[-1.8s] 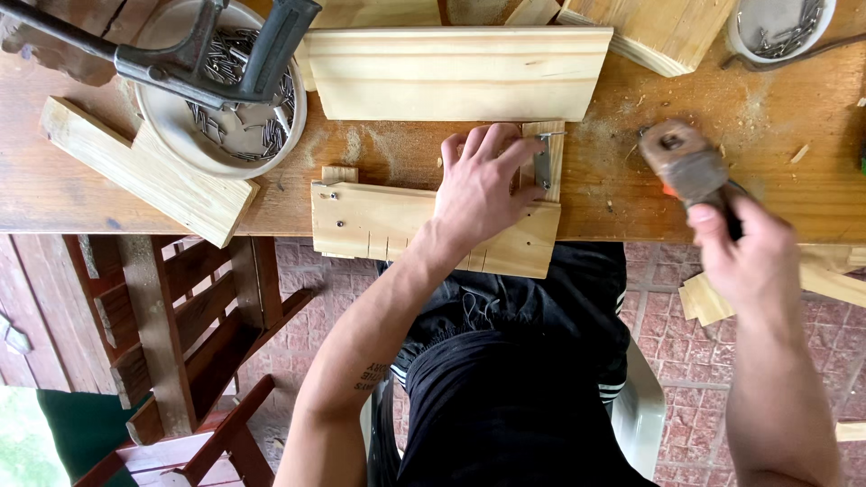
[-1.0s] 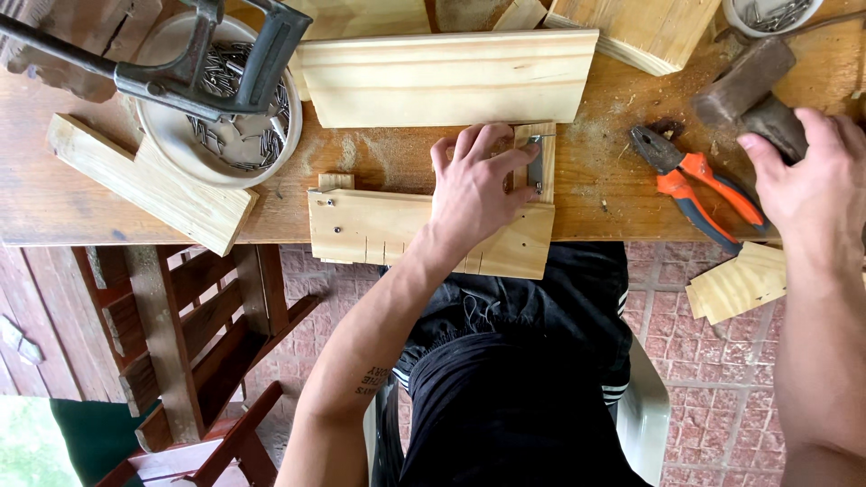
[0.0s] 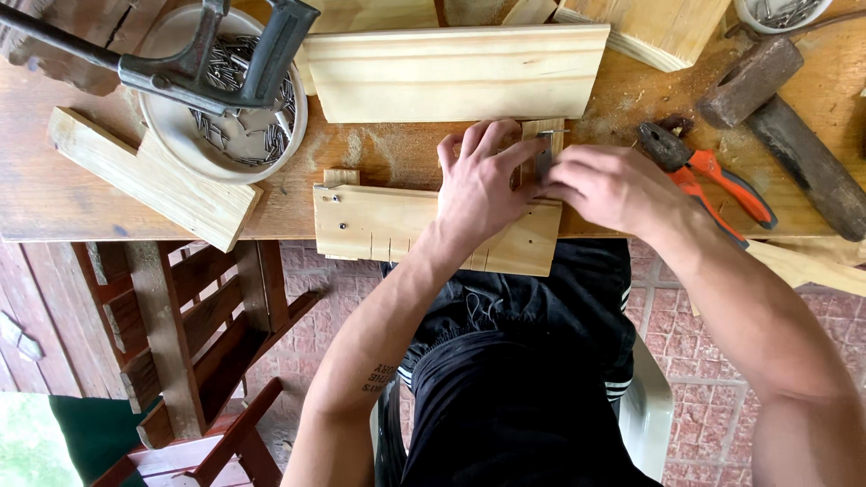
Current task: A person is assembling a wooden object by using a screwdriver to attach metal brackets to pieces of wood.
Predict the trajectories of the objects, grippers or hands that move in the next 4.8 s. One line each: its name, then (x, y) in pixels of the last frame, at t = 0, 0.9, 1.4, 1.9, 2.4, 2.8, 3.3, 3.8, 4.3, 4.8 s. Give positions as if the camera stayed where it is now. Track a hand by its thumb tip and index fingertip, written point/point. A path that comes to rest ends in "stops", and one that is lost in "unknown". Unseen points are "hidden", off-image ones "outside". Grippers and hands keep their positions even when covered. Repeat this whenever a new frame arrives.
small metal screw: (545, 183) (552, 182) hidden hidden hidden hidden hidden hidden hidden (598, 148)
right hand: (548, 198)/(555, 186) (558, 183)/(562, 183) (550, 192)/(556, 190) (552, 198)/(552, 196) (560, 187)/(558, 186) (561, 187)/(559, 185) (562, 189)/(563, 186) (562, 189)/(565, 189) (557, 187)/(568, 192) (599, 156)/(603, 153)

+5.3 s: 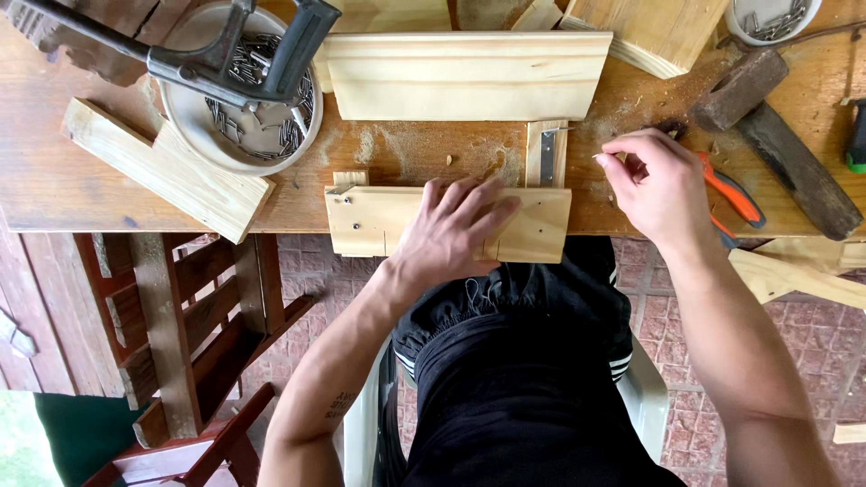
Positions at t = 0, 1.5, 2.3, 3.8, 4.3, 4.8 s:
screwdriver with black and green handle: (859, 129) (859, 129) (859, 129) (859, 129) (859, 129) outside
wooden board assembly with slits and brackets: (448, 223) (455, 188) (456, 187) stops
small metal screw: (598, 157) (550, 152) (543, 158) (550, 154) (554, 156) (558, 159)
left hand: (495, 265)/(514, 206) (506, 229)/(522, 160) (510, 227)/(523, 159) (514, 230)/(523, 162) (515, 234)/(531, 162) (552, 171)/(553, 158)
right hand: (607, 153)/(604, 147) (558, 152)/(551, 156) (547, 161)/(553, 155) (553, 165)/(552, 152) (560, 173)/(565, 149) (831, 130)/outside

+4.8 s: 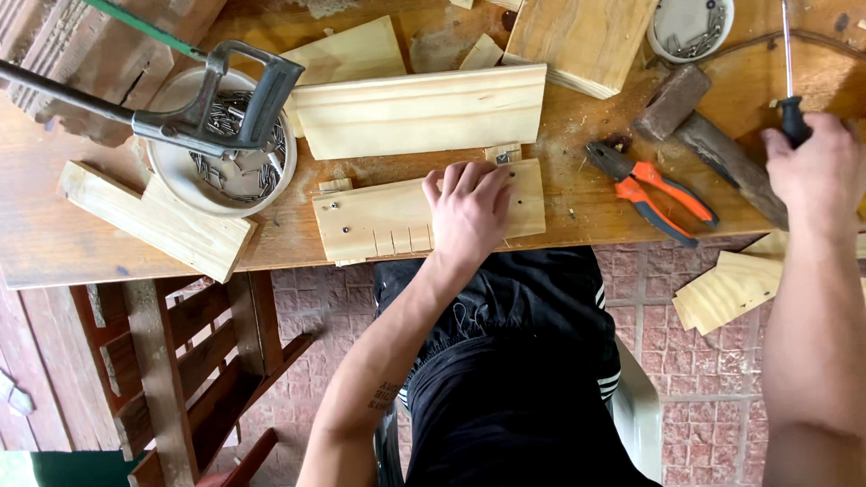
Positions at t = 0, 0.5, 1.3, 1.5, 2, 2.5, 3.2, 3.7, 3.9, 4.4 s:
screwdriver with black and green handle: (790, 100) (718, 161) (641, 161) (639, 160) (594, 162) (548, 180) (605, 146) (560, 196) (566, 210) (566, 197)
right hand: (768, 129)/(800, 124) (732, 183)/(750, 150) (667, 170)/(677, 141) (665, 170)/(672, 141) (614, 182)/(615, 155) (566, 202)/(583, 154) (651, 151)/(646, 120) (605, 202)/(621, 184) (560, 239)/(660, 222) (580, 223)/(582, 192)

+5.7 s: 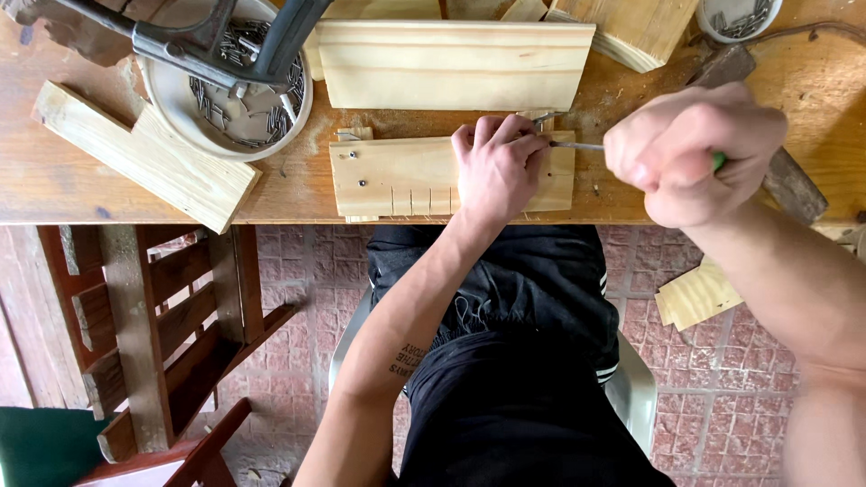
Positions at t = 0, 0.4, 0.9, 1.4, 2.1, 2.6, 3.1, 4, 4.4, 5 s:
screwdriver with black and green handle: (609, 149) (643, 152) (668, 137) (729, 147) (683, 169) (781, 218) (781, 223) (680, 206) (691, 197) (692, 162)
left hand: (544, 144)/(545, 146) (547, 147)/(546, 147) (542, 148)/(544, 142) (551, 147)/(546, 145) (546, 179)/(541, 140) (501, 228)/(526, 135) (488, 219)/(535, 136) (544, 158)/(550, 148) (538, 150)/(536, 151) (544, 137)/(546, 142)
right hand: (653, 157)/(646, 175) (687, 132)/(630, 158) (801, 99)/(710, 116) outside/(776, 158) (823, 188)/(750, 190) outside outside (737, 259)/(700, 251) (760, 256)/(720, 239) (771, 190)/(757, 185)

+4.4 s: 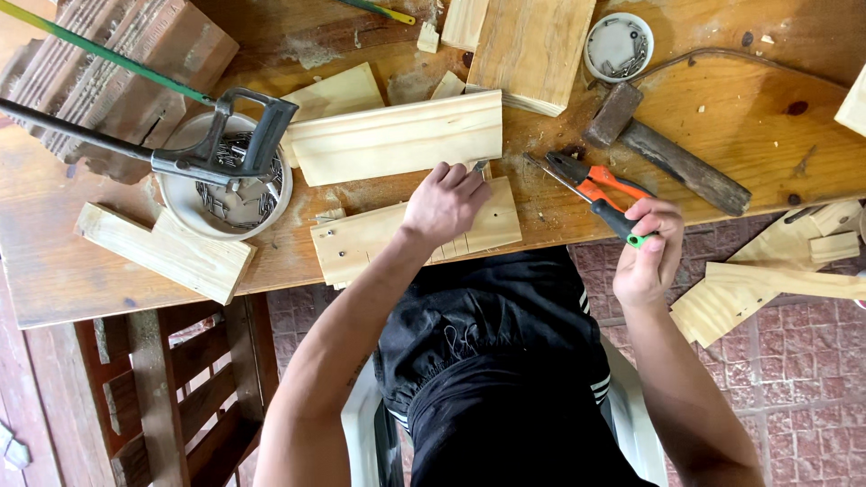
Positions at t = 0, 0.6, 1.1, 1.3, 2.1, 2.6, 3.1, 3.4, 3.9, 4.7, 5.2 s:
screwdriver with black and green handle: (601, 207) (606, 179) (587, 165) (589, 165) (594, 165) (590, 170) (636, 157) (622, 172) (627, 198) (580, 181) (563, 165)
wooden board assembly with slits and brackets: (417, 230) (418, 224) (421, 216) (429, 206) (477, 190) (477, 190) (423, 211) (417, 226) stops
left hand: (479, 192)/(478, 193) (483, 180)/(484, 184) (491, 178)/(475, 181) (508, 165)/(485, 177) (593, 89)/(612, 73) (639, 43)/(659, 10) (488, 178)/(489, 177) (480, 189)/(483, 180) (472, 190)/(486, 183) (483, 187)/(481, 176) (483, 187)/(482, 183)
right hand: (662, 244)/(637, 238) (671, 190)/(663, 188) (629, 168)/(634, 168) (629, 170)/(633, 168) (632, 174)/(633, 174) (626, 178)/(629, 176) (670, 172)/(691, 158) (661, 181)/(685, 172) (669, 209)/(696, 197) (611, 194)/(635, 167) (586, 147)/(621, 136)

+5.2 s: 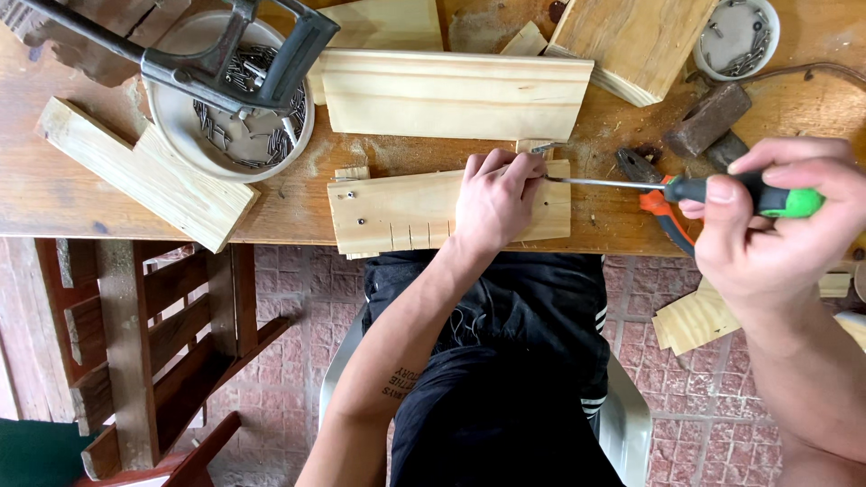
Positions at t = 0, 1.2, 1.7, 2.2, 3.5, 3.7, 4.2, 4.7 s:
screwdriver with black and green handle: (683, 189) (629, 193) (588, 204) (583, 193) (586, 194) (566, 185) (574, 184) (566, 180)
right hand: (726, 175)/(783, 173) (672, 217)/(670, 166) (608, 242)/(603, 206) (593, 236)/(606, 178) (617, 217)/(625, 174) (609, 201)/(591, 174) (571, 218)/(610, 172) (585, 202)/(596, 158)

